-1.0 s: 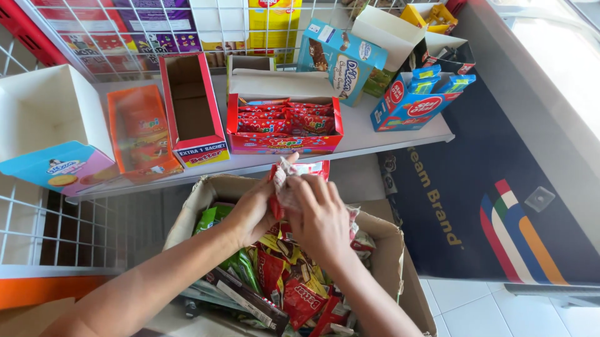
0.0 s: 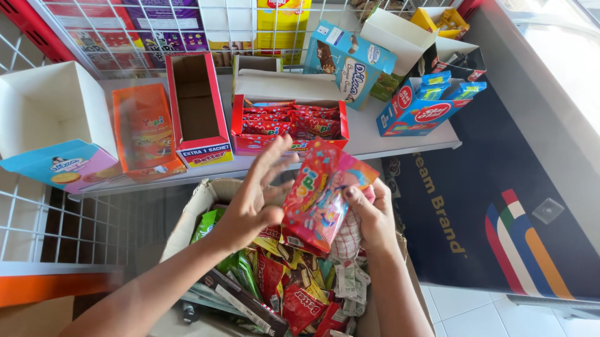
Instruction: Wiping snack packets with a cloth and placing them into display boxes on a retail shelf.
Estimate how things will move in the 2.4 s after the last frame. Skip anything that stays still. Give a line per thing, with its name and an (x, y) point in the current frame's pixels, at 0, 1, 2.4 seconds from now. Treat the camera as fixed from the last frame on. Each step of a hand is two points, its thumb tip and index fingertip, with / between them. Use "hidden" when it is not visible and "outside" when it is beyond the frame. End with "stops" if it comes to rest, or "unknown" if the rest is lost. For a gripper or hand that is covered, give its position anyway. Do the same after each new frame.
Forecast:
red Yupi candy packet: (321, 197) (296, 187) (317, 119)
white and red checked cloth: (348, 236) (295, 182) (338, 233)
left hand: (286, 233)/(282, 143) (293, 215)/(300, 177) (301, 117)/(306, 105)
right hand: (349, 189)/(346, 176) (308, 213)/(297, 181) (308, 241)/(303, 216)

